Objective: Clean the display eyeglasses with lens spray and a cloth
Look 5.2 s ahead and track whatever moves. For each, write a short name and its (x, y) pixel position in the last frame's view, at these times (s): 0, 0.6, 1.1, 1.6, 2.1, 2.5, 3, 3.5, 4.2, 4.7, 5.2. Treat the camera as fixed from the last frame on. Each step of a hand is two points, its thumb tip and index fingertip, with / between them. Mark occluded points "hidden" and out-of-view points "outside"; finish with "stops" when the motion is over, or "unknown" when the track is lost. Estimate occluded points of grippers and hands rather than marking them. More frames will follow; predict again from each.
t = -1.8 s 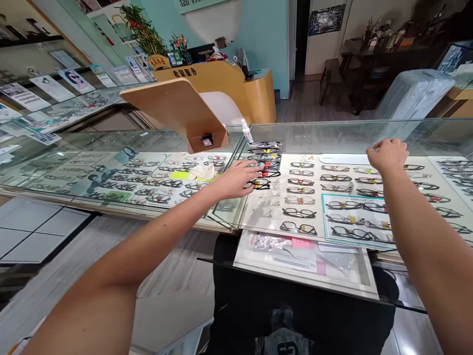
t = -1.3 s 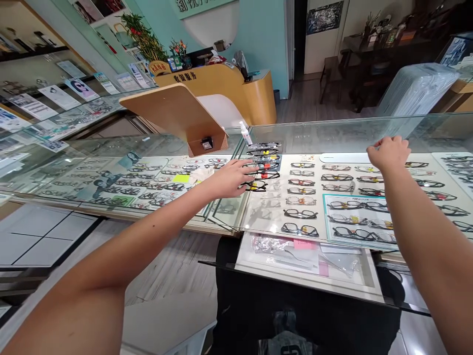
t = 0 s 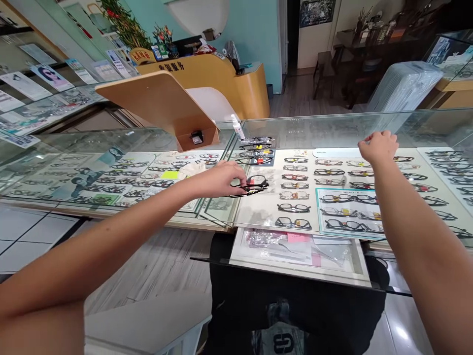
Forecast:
two black eyeglasses with red and yellow tags: (251, 185) (263, 252) (266, 224) (262, 213) (260, 213) stops
two thin-framed eyeglasses with tags: (257, 157) (257, 157) (257, 157) (257, 157) (257, 157) (257, 157) (257, 157) (257, 157) (261, 157) (260, 158) (283, 272)
left hand: (246, 192)/(240, 191) (255, 262)/(254, 255) (258, 230)/(260, 226) (258, 216)/(260, 216) (255, 219)/(256, 216) (258, 218)/(260, 212) (275, 249)/(275, 245) (253, 163)/(252, 164) (255, 159)/(256, 156) (252, 161)/(254, 160) (268, 266)/(282, 278)

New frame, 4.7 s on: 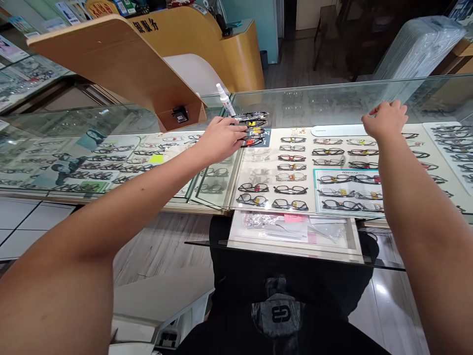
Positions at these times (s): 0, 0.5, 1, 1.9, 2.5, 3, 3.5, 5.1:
two thin-framed eyeglasses with tags: (253, 137) (278, 256) (272, 195) (258, 174) (260, 173) (260, 172) (260, 173) (256, 173)
left hand: (244, 140)/(246, 139) (262, 250)/(278, 260) (263, 198)/(269, 197) (252, 176)/(256, 175) (258, 180)/(258, 170) (253, 177)/(256, 175) (252, 179)/(258, 176) (282, 218)/(271, 223)

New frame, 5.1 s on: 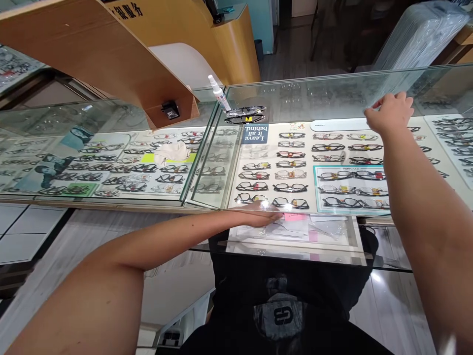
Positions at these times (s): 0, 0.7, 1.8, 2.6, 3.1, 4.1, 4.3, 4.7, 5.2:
two dark eyeglasses with a yellow tag: (245, 115) (245, 115) (253, 111) (275, 236) (279, 181) (295, 161) (303, 156) (282, 143) (260, 150)
left hand: (283, 217)/(271, 222) (238, 123)/(244, 117) (246, 113)/(248, 114) (266, 231)/(273, 234) (270, 185)/(278, 183) (281, 166)/(287, 162) (293, 166)/(300, 160) (274, 148)/(280, 144) (255, 152)/(261, 154)

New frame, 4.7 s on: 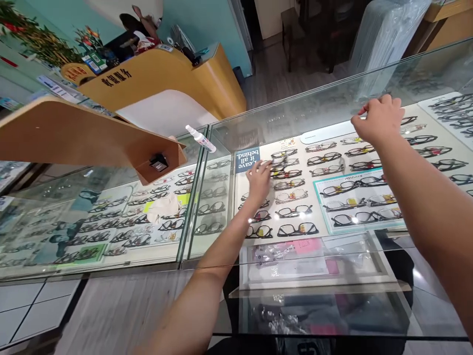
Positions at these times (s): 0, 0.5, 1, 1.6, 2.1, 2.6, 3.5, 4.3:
two dark eyeglasses with a yellow tag: (275, 165) (255, 175) stops
left hand: (268, 171)/(274, 165) (251, 178)/(258, 177) (253, 180)/(253, 180) (248, 179)/(251, 180) (251, 181)/(255, 176) (247, 180)/(251, 176) (274, 185)/(274, 184) (248, 195)/(253, 196)

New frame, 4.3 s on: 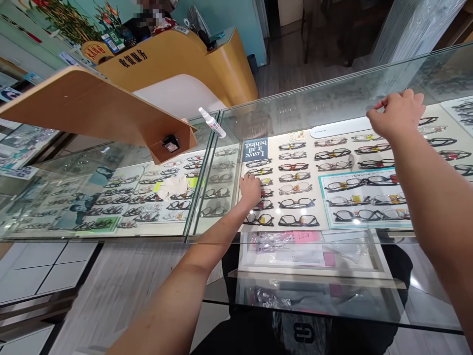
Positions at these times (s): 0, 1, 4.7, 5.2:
glass display case door: hidden hidden (148, 282) (108, 317)
left hand: (253, 185)/(257, 186) (278, 249)/(263, 260) (203, 297)/(207, 300) (148, 324)/(130, 340)
right hand: (371, 113)/(374, 112) (372, 113)/(376, 112) (377, 108)/(394, 101) (374, 109)/(393, 101)

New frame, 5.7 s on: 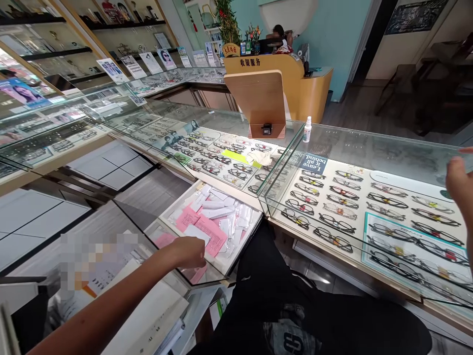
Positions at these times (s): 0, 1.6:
glass display case door: (186, 229) (178, 238)
right hand: (459, 156)/(463, 149) (259, 263)/(265, 273)

